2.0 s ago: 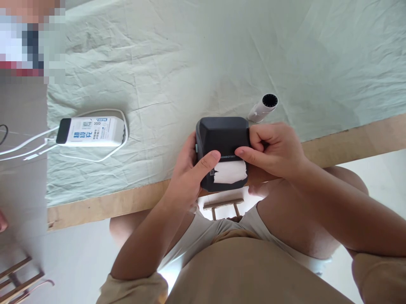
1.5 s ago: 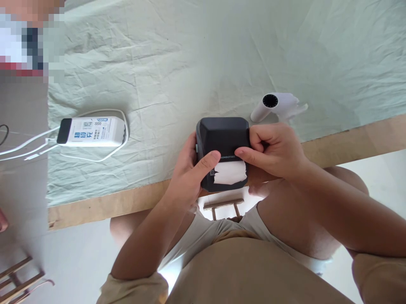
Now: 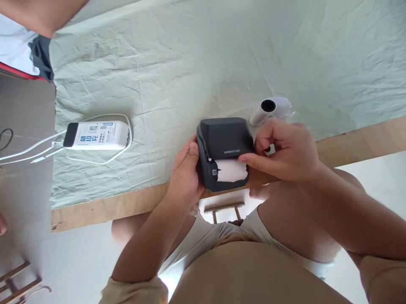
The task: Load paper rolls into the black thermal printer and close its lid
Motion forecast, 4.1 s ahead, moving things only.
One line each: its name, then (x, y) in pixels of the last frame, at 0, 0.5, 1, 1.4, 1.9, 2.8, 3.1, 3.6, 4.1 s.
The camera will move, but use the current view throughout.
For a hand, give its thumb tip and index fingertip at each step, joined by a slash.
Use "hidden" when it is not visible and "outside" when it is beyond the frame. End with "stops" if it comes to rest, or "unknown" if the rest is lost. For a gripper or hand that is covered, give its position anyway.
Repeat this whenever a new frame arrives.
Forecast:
white paper roll with narrow core: (231, 171) (229, 148) (358, 65) (308, 88) (299, 94) stops
thin paper roll with wide black core: (263, 111) (263, 111) (263, 111) (263, 111) (263, 111) (283, 117) (229, 139) (223, 150) (229, 160)
left hand: (207, 132)/(209, 139) (203, 134)/(212, 140) (201, 132)/(211, 142) (200, 134)/(213, 141) (204, 132)/(216, 141) (222, 141)/(217, 137) (219, 142)/(216, 141) (233, 162)/(209, 130) (230, 166)/(207, 129)
right hand: (234, 155)/(269, 151) (233, 144)/(232, 143) (352, 40)/(345, 55) (285, 101)/(302, 78) (277, 107)/(280, 87) (263, 132)/(273, 116) (235, 139)/(232, 146) (228, 186)/(230, 175) (272, 131)/(262, 97)

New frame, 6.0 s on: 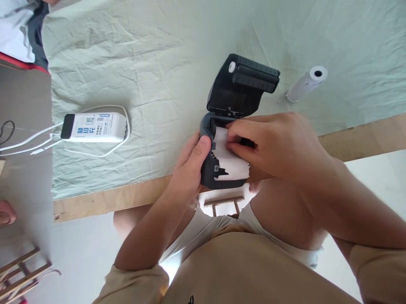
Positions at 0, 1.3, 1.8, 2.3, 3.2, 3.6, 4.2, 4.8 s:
white paper roll with narrow core: (307, 84) (307, 84) (305, 85) (282, 102) (224, 146) (226, 155) (228, 166) (228, 166)
thin paper roll with wide black core: (228, 142) (264, 106) stops
right hand: (233, 138)/(235, 141) (298, 90)/(312, 58) (288, 102)/(293, 70) unknown

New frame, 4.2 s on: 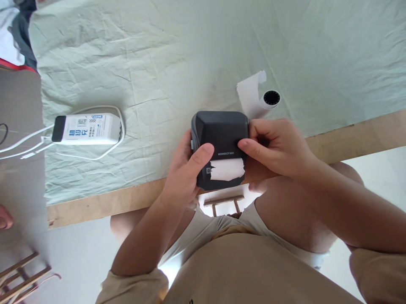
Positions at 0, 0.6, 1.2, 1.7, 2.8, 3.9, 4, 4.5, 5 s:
white paper roll with narrow core: (226, 169) (226, 169) (226, 169) (226, 169) (348, 66) (310, 83) (322, 75) stops
thin paper roll with wide black core: (264, 104) (264, 104) (264, 104) (264, 104) (264, 104) (264, 104) (266, 103) (265, 107) (275, 103)
left hand: (214, 135)/(213, 131) (215, 130)/(215, 129) (194, 125)/(204, 143) (196, 126)/(208, 139) (197, 128)/(207, 135) (193, 125)/(212, 132) (193, 123)/(212, 131) (195, 125)/(211, 131) (199, 124)/(213, 132)
right hand: (232, 142)/(263, 149) (228, 142)/(267, 156) (235, 147)/(273, 159) (245, 137)/(286, 139) (317, 61)/(341, 64) (295, 91)/(304, 72) (256, 113)/(266, 94) (259, 119)/(255, 106) (261, 118)/(259, 92)

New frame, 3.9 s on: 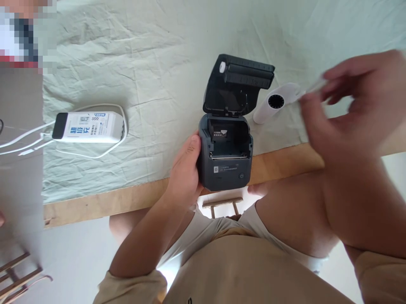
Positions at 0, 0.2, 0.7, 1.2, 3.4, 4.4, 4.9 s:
white paper roll with narrow core: (314, 88) (326, 80) stops
thin paper roll with wide black core: (269, 107) (270, 106) (269, 110) (279, 106) (230, 137) (230, 160) (231, 171)
left hand: (198, 125)/(216, 133) (198, 124)/(215, 132) (199, 125)/(215, 133) (203, 125)/(216, 133) (212, 129)/(217, 136) (231, 157)/(212, 124) (225, 147)/(214, 131)
right hand: (298, 95)/(307, 77) (259, 116)/(270, 97) (261, 121)/(259, 109) (264, 120)/(262, 95) (241, 135)/(234, 145) (268, 142)/(271, 99) (233, 154)/(224, 121)

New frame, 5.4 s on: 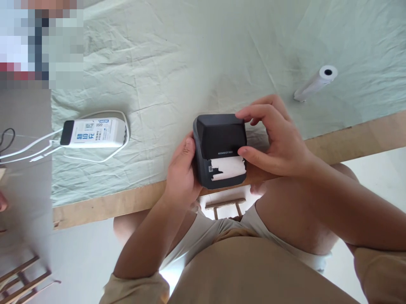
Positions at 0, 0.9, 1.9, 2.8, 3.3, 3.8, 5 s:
white paper roll with narrow core: (315, 84) (315, 84) (315, 84) (315, 84) (312, 84) (265, 138) (229, 154)
thin paper roll with wide black core: (227, 168) (227, 168) (303, 99) (262, 112) stops
right hand: (232, 148)/(226, 121) (240, 127)/(237, 134) (317, 78)/(276, 95) (254, 127)/(259, 91) (302, 95)/(313, 61) (253, 136)/(258, 128) (256, 133)/(262, 105)

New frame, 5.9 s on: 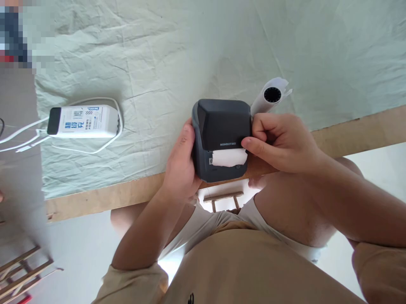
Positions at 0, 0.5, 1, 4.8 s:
white paper roll with narrow core: (229, 158) (229, 158) (229, 136) (309, 69)
thin paper roll with wide black core: (267, 99) (267, 99) (267, 99) (254, 121)
right hand: (237, 144)/(271, 143) (253, 125)/(279, 138) (231, 136)/(222, 129) (244, 129)/(244, 126)

